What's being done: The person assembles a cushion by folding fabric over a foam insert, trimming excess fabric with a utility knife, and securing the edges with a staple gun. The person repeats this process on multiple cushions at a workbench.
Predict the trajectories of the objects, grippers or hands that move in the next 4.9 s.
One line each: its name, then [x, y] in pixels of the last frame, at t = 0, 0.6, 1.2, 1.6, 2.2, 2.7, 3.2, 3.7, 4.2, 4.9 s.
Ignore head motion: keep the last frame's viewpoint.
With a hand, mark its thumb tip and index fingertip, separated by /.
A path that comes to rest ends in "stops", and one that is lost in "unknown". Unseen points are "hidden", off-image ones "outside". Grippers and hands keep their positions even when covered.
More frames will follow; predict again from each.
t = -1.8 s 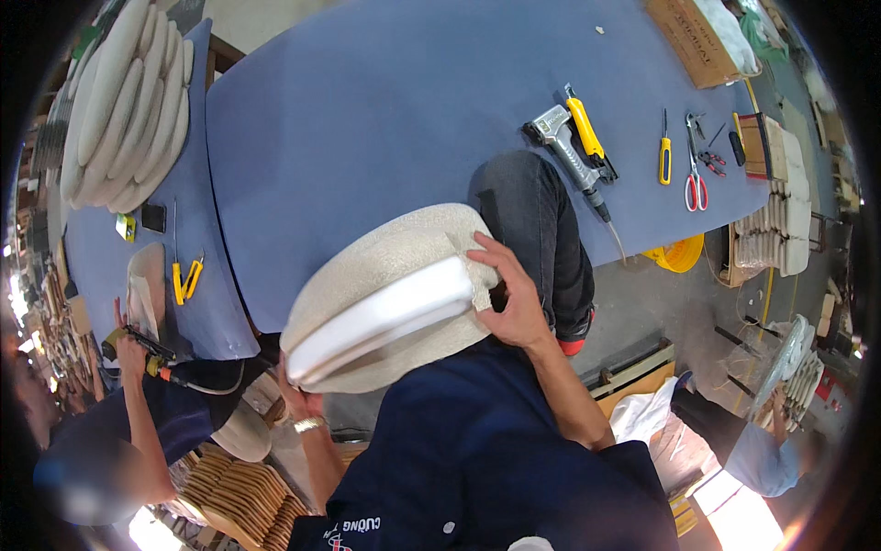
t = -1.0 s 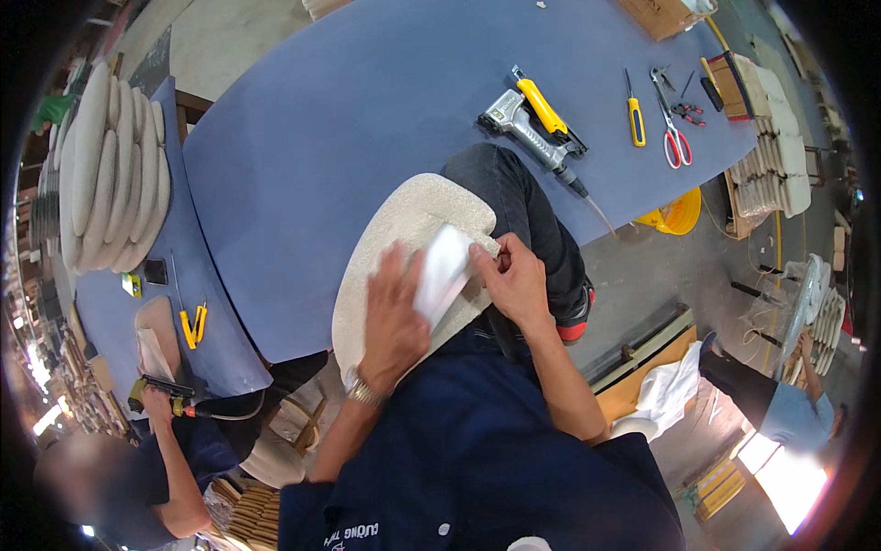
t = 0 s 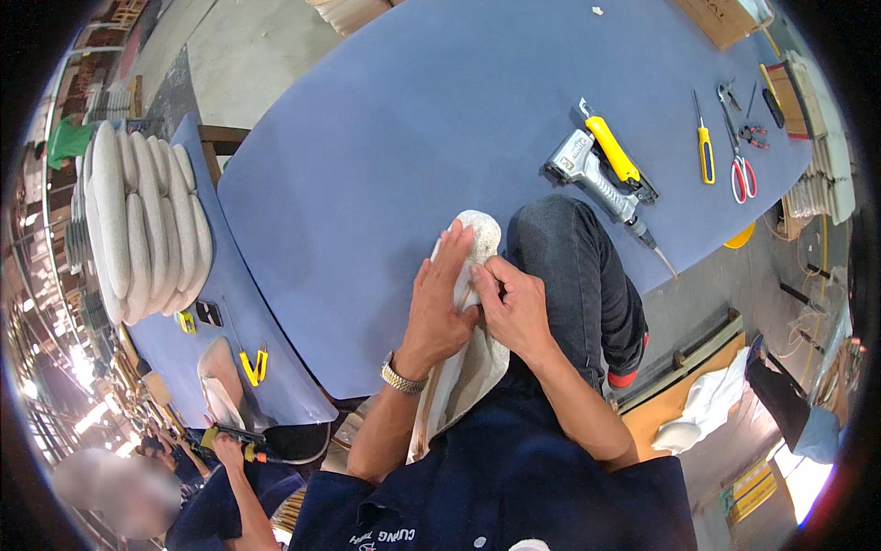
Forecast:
beige fabric-covered foam cushion: [457, 328] [441, 317] [434, 327] [447, 321] [459, 305] [449, 316] [452, 319] [448, 308] [446, 298] [438, 306]
yellow utility knife: [611, 147] [611, 147] [611, 147] [611, 147] [648, 135] stops
silver pneumatic staple gun: [595, 176] [595, 176] [595, 176] [595, 176] [595, 176] [595, 162] [555, 301] [540, 294] [534, 295] [511, 285]
left hand: [472, 296]/[465, 228] [445, 306]/[448, 252] [471, 258]/[464, 208] [479, 280]/[462, 223] [500, 285]/[473, 227] [490, 255]/[459, 209] [502, 266]/[470, 217] [499, 280]/[472, 222] [493, 284]/[463, 219] [474, 273]/[444, 225]
right hand: [474, 269]/[489, 288] [454, 276]/[468, 296] [476, 268]/[473, 288] [486, 287]/[479, 296] [634, 149]/[652, 134] [600, 182]/[608, 146] [552, 325]/[548, 266] [537, 318]/[527, 257] [520, 318]/[516, 250] [508, 311]/[495, 242]

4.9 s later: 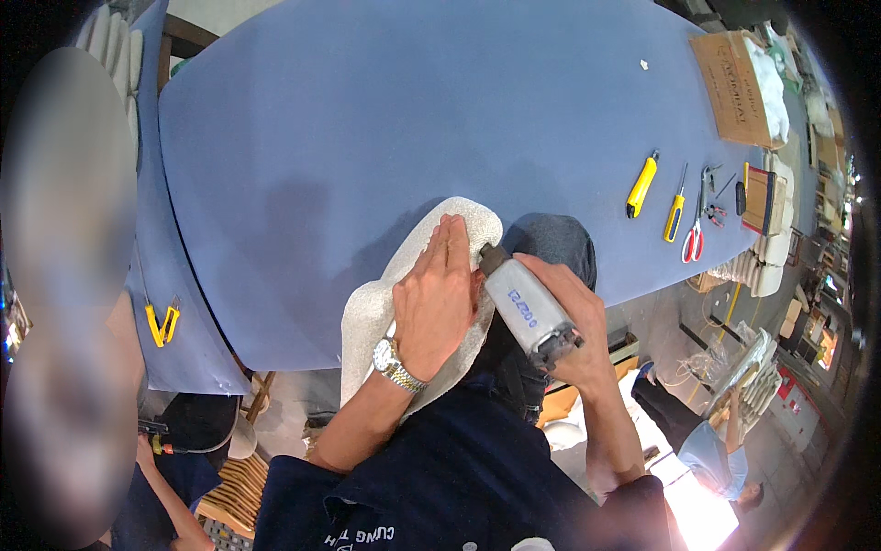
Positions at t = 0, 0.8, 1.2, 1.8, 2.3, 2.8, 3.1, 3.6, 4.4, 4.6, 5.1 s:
beige fabric-covered foam cushion: [423, 303] [430, 311] [419, 306] [424, 319] [430, 337] [403, 319] [403, 315] [399, 314] [397, 314] [398, 314] [404, 309]
yellow utility knife: [643, 185] [643, 185] [643, 185] [644, 182] [611, 254] [435, 326] [461, 342] [468, 324] [468, 326] [465, 330] [454, 360]
silver pneumatic staple gun: [527, 307] [528, 333] [545, 309] [589, 209] stops
left hand: [466, 276]/[453, 218] [465, 291]/[465, 227] [477, 272]/[461, 219] [489, 282]/[463, 214] [513, 302]/[499, 226] [422, 307]/[414, 263] [437, 323]/[438, 274] [438, 316]/[439, 265] [443, 317]/[439, 268] [440, 322]/[436, 273] [436, 338]/[432, 292]
right hand: [516, 330]/[523, 261] [512, 355]/[516, 273] [537, 331]/[548, 266] [619, 190]/[639, 187] [557, 279]/[586, 242] [476, 274]/[491, 272] [476, 263]/[480, 273] [474, 260]/[476, 271] [475, 250]/[477, 261] [477, 251]/[479, 261] [485, 254]/[484, 262]

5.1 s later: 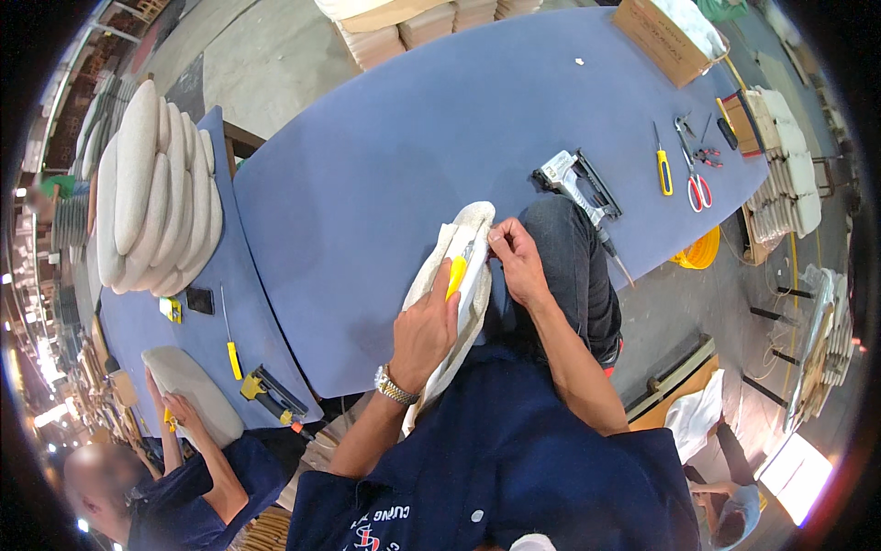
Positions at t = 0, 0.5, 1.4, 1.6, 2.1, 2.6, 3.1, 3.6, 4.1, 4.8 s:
beige fabric-covered foam cushion: [450, 314] [457, 314] [475, 310] [475, 310] [475, 310] [475, 310] [435, 330] [425, 301] [447, 300] [435, 279]
yellow utility knife: [456, 277] [433, 270] [503, 191] [644, 252] [653, 213] [660, 208] stops
silver pneumatic staple gun: [575, 187] [575, 187] [575, 187] [575, 187] [575, 187] [570, 170] [582, 182] stops
left hand: [457, 293]/[445, 255] [438, 280]/[423, 238] [504, 222]/[484, 176] [611, 293]/[615, 237] outside [387, 387]/[391, 385] [337, 391]/[333, 361] [329, 169]/[366, 180] [358, 140]/[389, 156] [372, 231]/[363, 175]
right hand: [489, 233]/[491, 240] [549, 240]/[553, 239] [656, 262]/[648, 246] [616, 259]/[585, 246] [645, 199]/[660, 196] [570, 178]/[583, 173] [522, 228]/[512, 206] [520, 288]/[513, 274] [438, 234]/[428, 220] [418, 182]/[427, 179]

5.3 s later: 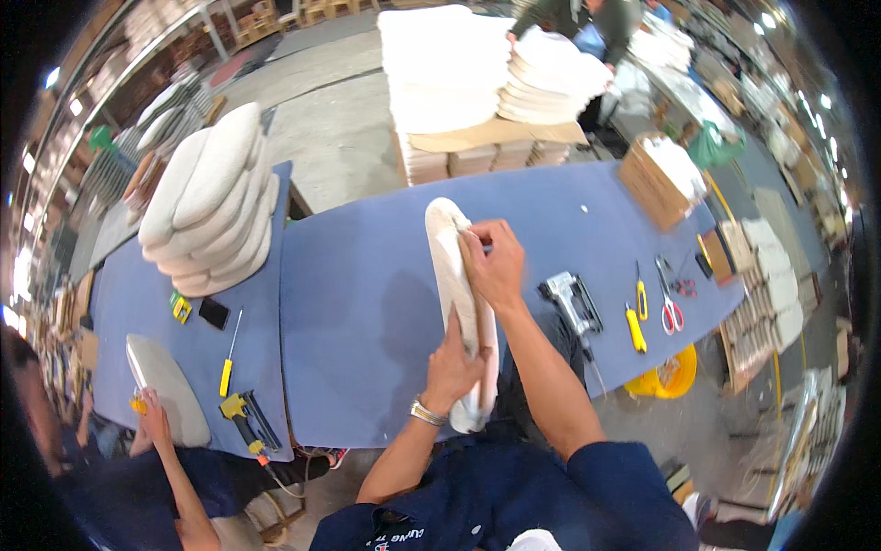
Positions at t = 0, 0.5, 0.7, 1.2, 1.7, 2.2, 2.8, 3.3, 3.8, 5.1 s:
beige fabric-covered foam cushion: [464, 314] [490, 369] [488, 375] [505, 346] [505, 355] [495, 356] [492, 352] [493, 354] [490, 355] [478, 364]
yellow utility knife: [635, 328] [635, 328] [635, 328] [625, 325] [503, 279] [490, 257] [516, 306] [505, 309] [506, 306] [510, 304]
left hand: [484, 351]/[446, 304] [473, 393]/[477, 342] [480, 408]/[483, 356] [498, 285]/[499, 275] [489, 269]/[504, 274] [473, 242]/[487, 255] [505, 316]/[499, 314] [502, 321]/[494, 302] [502, 319]/[494, 300] [508, 314]/[499, 306]
right hand: [465, 234]/[468, 234] [522, 298]/[526, 302] [544, 311]/[548, 312] [619, 335]/[628, 329] [526, 311]/[531, 292] [523, 316]/[527, 313] [518, 312]/[521, 311] [519, 312]/[522, 310] stops

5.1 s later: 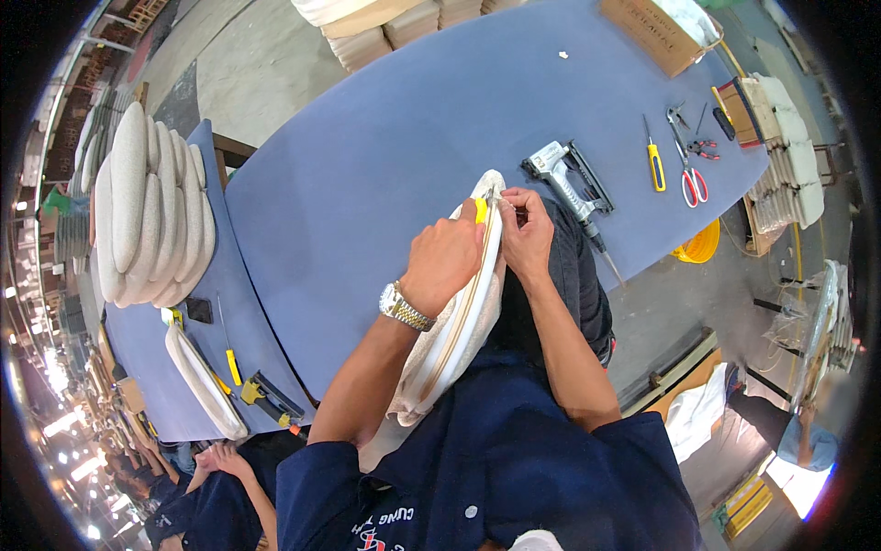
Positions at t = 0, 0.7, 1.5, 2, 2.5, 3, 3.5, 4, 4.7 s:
beige fabric-covered foam cushion: [454, 300] [461, 304] [482, 306] [488, 304] [476, 288] [479, 288] [445, 300] [450, 329] [479, 266]
yellow utility knife: [479, 215] [480, 228] [470, 222] [564, 235] [622, 191] stops
left hand: [481, 228]/[468, 214] [481, 243]/[472, 221] [477, 236]/[468, 206] [514, 246]/[508, 211] [478, 212]/[475, 196] [450, 219]/[449, 206] [443, 206]/[424, 217] [430, 234]/[417, 242] [479, 170]/[469, 179]
right hand: [501, 203]/[506, 202] [506, 205]/[510, 206] [531, 219]/[534, 210] [586, 225]/[576, 212] [628, 175]/[629, 171] [473, 124]/[462, 176] [466, 132]/[481, 161] [448, 133]/[448, 170] [488, 98]/[456, 128]

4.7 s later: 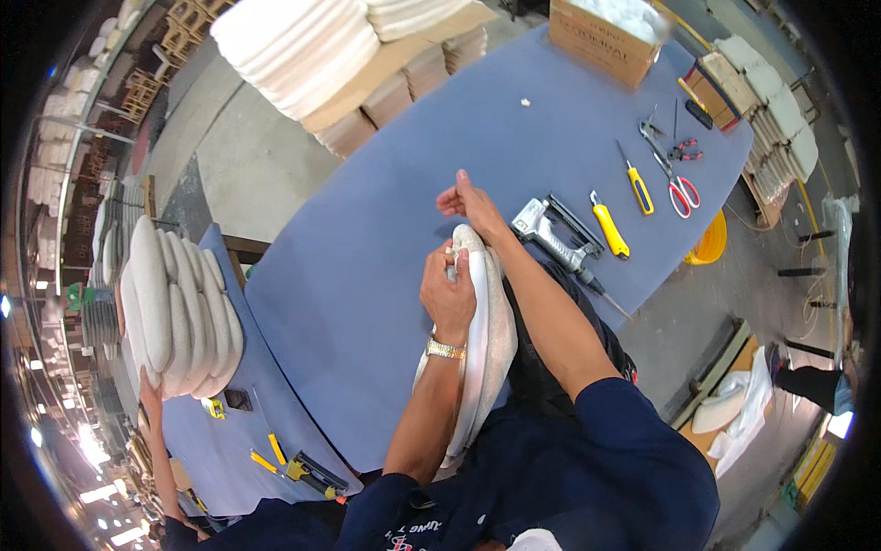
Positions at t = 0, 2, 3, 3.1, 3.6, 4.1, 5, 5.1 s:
beige fabric-covered foam cushion: [475, 344] [507, 333] [506, 324] [502, 326] [512, 333] [510, 323] [489, 324] [471, 327]
silver pneumatic staple gun: [556, 234] [565, 239] [514, 238] [508, 239] [538, 242] [556, 243] [573, 239] [569, 237]
left hand: [462, 252]/[456, 261] [496, 248]/[494, 260] [486, 250]/[487, 258] [483, 247]/[482, 254] [492, 241]/[491, 237] [499, 241]/[500, 250] [464, 237]/[466, 247] [443, 241]/[447, 251]
right hand: [461, 174]/[440, 207] [567, 262]/[560, 232] [533, 256]/[526, 247] [531, 256]/[523, 248] [546, 266]/[533, 237] [567, 264]/[555, 237] [564, 260]/[570, 235] [564, 251]/[572, 231]

